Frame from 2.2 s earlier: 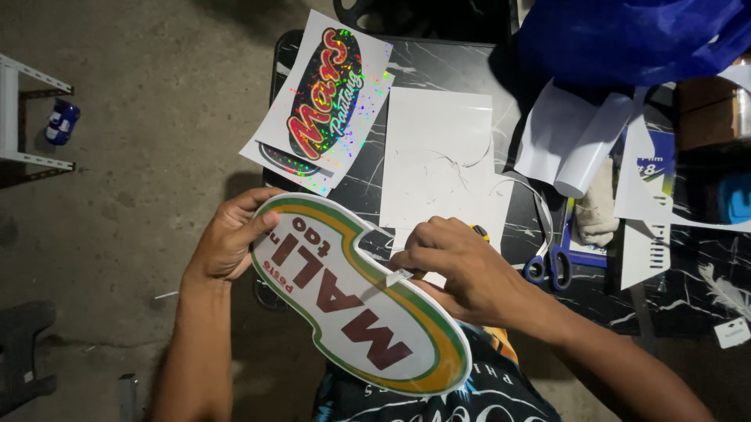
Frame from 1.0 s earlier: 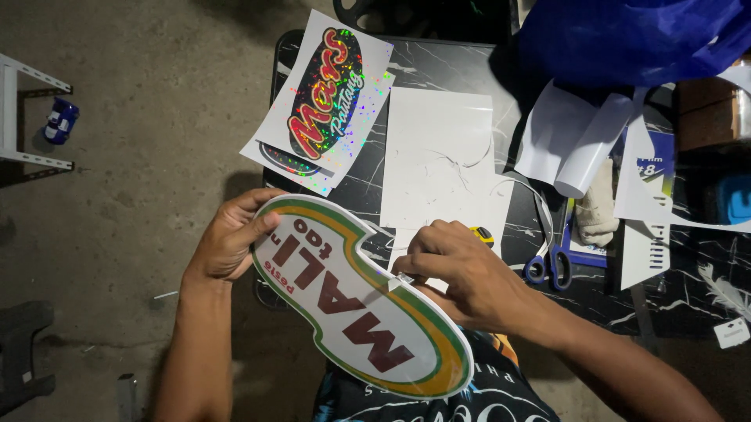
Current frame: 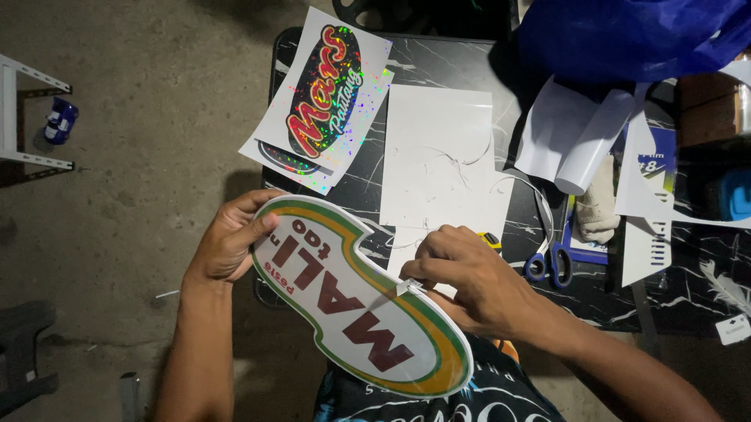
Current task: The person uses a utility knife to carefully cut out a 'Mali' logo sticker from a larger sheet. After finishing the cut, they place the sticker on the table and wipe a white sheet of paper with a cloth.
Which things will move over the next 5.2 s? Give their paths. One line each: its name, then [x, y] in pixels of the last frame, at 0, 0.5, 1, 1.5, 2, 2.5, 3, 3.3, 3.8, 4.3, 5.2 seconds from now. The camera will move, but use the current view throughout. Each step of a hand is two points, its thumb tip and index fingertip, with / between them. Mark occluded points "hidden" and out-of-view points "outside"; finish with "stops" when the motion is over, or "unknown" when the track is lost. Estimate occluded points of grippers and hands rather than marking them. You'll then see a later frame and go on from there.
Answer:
yellow and black utility knife: [448, 265] [451, 267] [454, 270] [460, 273] [450, 268] [457, 273] [465, 282] [477, 296] [460, 266] [448, 268] [470, 287]
left hand: [274, 217]/[285, 200] [272, 219]/[284, 200] [268, 221]/[279, 202] [263, 225]/[274, 207] [259, 225]/[270, 206] [260, 224]/[271, 205] [259, 227]/[270, 209] [254, 229]/[264, 210] stops
right hand: [414, 301]/[405, 273] [420, 302]/[409, 278] [424, 304]/[413, 278] [426, 308]/[416, 282] [416, 307]/[406, 279] [423, 311]/[413, 282] [431, 315]/[418, 287] [443, 331]/[433, 302] [429, 294]/[416, 269] [409, 306]/[401, 281] [435, 320]/[423, 295]

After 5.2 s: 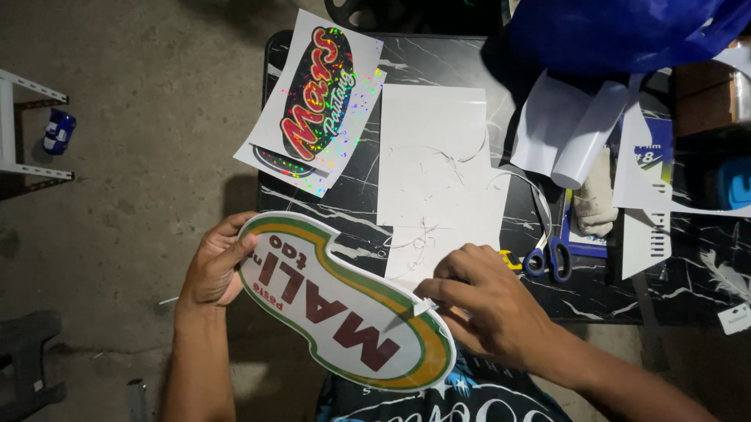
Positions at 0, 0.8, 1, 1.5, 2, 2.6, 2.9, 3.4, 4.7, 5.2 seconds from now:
Mali logo sticker: [344, 304] [339, 302] [341, 303] [339, 304] [341, 303] [333, 258] [353, 248] [368, 230] [416, 223] [413, 232]
yellow and black utility knife: [466, 285] [479, 301] [470, 285] [470, 283] [478, 296] [478, 246] [473, 197] [478, 196] [527, 212] [528, 219]
left hand: [250, 236]/[261, 219] [253, 241]/[261, 224] [252, 239]/[261, 222] [252, 242]/[260, 225] [253, 241]/[262, 224] [249, 224]/[255, 206] [278, 224]/[279, 207] [297, 224]/[292, 209] [333, 231]/[346, 224] [309, 241]/[344, 236]
right hand: [432, 318]/[420, 294] [442, 328]/[439, 308] [435, 316]/[425, 289] [434, 316]/[423, 293] [435, 329]/[432, 300] [445, 263]/[447, 231] [442, 199]/[456, 177] [456, 208]/[455, 194] [502, 207]/[499, 199] [505, 211]/[504, 201]

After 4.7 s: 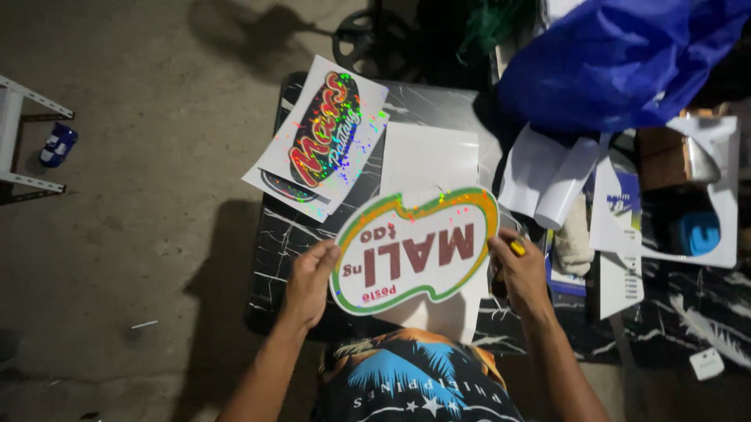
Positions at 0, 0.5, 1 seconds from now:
yellow and black utility knife: [515, 247] [515, 254] [519, 269]
left hand: [337, 251]/[349, 247] [319, 256]/[351, 255] [325, 259]/[341, 246]
right hand: [493, 241]/[489, 234] [496, 245]/[494, 236] [502, 259]/[497, 255]

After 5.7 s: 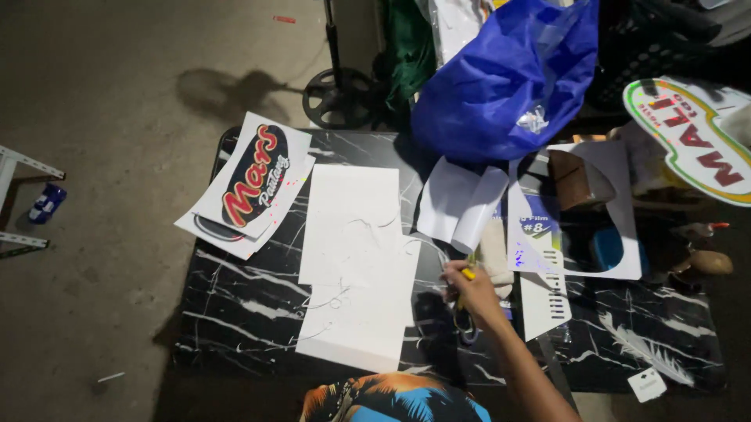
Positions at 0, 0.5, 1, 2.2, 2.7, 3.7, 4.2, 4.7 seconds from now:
yellow and black utility knife: [467, 273] [386, 317] [402, 293] [413, 272] hidden hidden hidden hidden
blue fabric bag: [507, 84] [507, 84] [507, 84] [507, 84] [498, 99] [503, 147] [497, 149] [496, 150]
clear plastic pack of white sheets: [455, 28] [455, 28] [455, 28] [455, 28] [455, 28] [455, 28] [464, 36] outside
stack of Singles and Mahal stickers: hidden [502, 4] [502, 4] [502, 4] [502, 4] [502, 4] [502, 4] outside
right hand: [456, 267]/[452, 264] [374, 339]/[371, 294] [395, 299]/[402, 285] [415, 287]/[421, 268] [477, 93]/[494, 54] [484, 163]/[484, 145] [477, 163]/[480, 145] [477, 160]/[479, 142]

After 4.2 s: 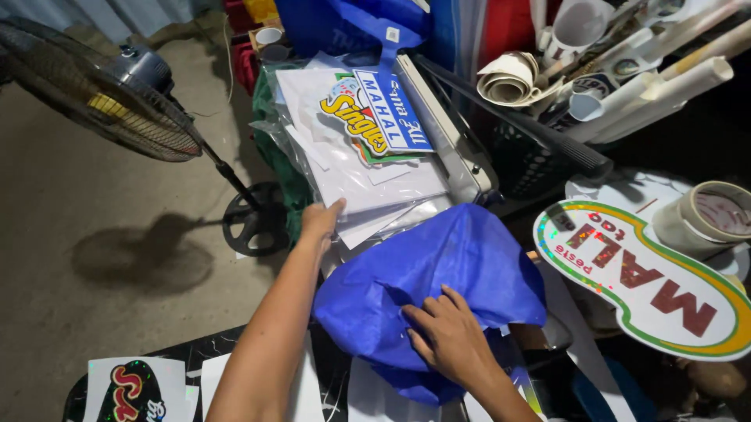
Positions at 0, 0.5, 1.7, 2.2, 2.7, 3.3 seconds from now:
blue fabric bag: [432, 293] [431, 293] [459, 232] stops
clear plastic pack of white sheets: [358, 147] [336, 88] [274, 356] outside outside outside
stack of Singles and Mahal stickers: [375, 115] [389, 104] [396, 95] stops
left hand: [342, 201]/[341, 212] [326, 116]/[328, 105] unknown
right hand: [411, 334]/[406, 309] [409, 334]/[404, 309] [396, 399]/[394, 356] outside outside outside

